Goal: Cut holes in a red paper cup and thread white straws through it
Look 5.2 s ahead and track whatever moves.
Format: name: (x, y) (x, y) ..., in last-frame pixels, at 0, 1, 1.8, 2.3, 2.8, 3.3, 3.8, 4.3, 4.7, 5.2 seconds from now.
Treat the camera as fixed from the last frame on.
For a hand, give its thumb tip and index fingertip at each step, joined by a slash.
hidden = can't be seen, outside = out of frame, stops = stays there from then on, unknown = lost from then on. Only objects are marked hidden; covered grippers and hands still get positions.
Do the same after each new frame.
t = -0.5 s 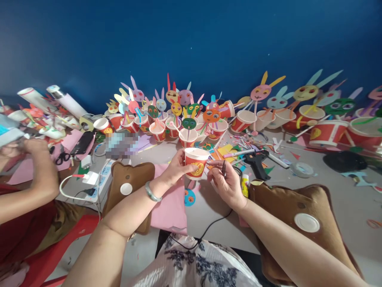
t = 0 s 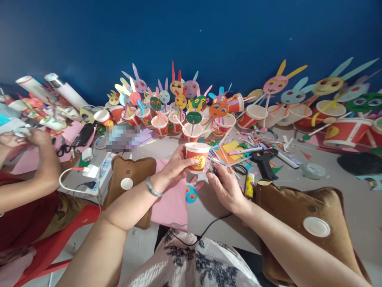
right hand: (208, 172)/(211, 178) (205, 171)/(207, 183) (205, 171)/(203, 180) (208, 169)/(205, 179) (208, 169)/(206, 178) (209, 168)/(208, 178) (204, 171)/(201, 178) (205, 169)/(202, 176) (208, 168)/(209, 179) (207, 170)/(203, 176)

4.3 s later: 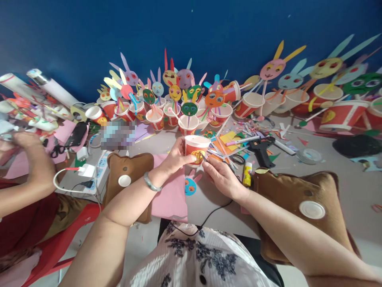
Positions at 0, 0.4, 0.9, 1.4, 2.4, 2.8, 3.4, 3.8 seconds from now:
left hand: (198, 156)/(192, 142) (199, 158)/(194, 142) (200, 155)/(195, 142) (195, 146)/(191, 140) (190, 142)/(192, 141) (192, 144)/(194, 143) stops
right hand: (202, 161)/(200, 168) (205, 159)/(206, 170) (204, 162)/(201, 168) (200, 164)/(202, 172) (196, 167)/(197, 176) (199, 165)/(202, 173) (200, 164)/(203, 171) (200, 164)/(205, 172)

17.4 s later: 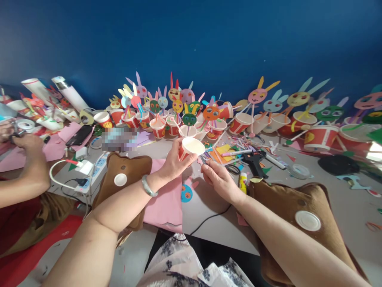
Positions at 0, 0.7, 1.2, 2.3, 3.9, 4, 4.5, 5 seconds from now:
red paper cup: (191, 150) (190, 154) (190, 153) (191, 153) hidden (191, 160) (202, 158) (196, 154)
small dark thread snips: (203, 161) (205, 164) (203, 165) (203, 164) (216, 162) (221, 162) (215, 174) (213, 170)
left hand: (198, 154)/(189, 141) (187, 141)/(189, 142) (184, 143)/(188, 141) (187, 146)/(188, 141) unknown
right hand: (203, 164)/(206, 175) (202, 166)/(207, 175) (204, 169)/(203, 177) (203, 167)/(206, 178) (206, 165)/(211, 168) (206, 165)/(213, 161) (206, 172)/(207, 170) (203, 171)/(209, 171)

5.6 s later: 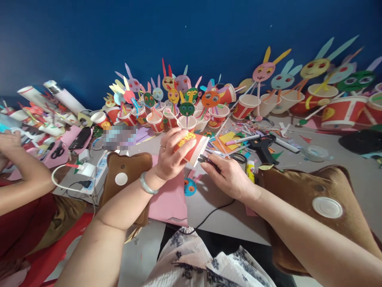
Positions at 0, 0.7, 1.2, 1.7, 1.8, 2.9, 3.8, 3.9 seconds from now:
red paper cup: (193, 147) (194, 149) (189, 140) (194, 144) stops
small dark thread snips: (209, 162) (209, 162) (219, 146) (208, 153) (210, 153) (215, 162) stops
left hand: (193, 153)/(195, 141) (194, 154)/(196, 142) (199, 148)/(189, 134) (195, 146)/(195, 138) (196, 148)/(194, 139) (203, 153)/(194, 139) (205, 157)/(191, 140) (205, 158)/(192, 140)
right hand: (202, 163)/(211, 170) (204, 162)/(214, 173) (219, 151)/(221, 162) (210, 155)/(207, 167) (211, 153)/(206, 169) (213, 150)/(209, 166) stops

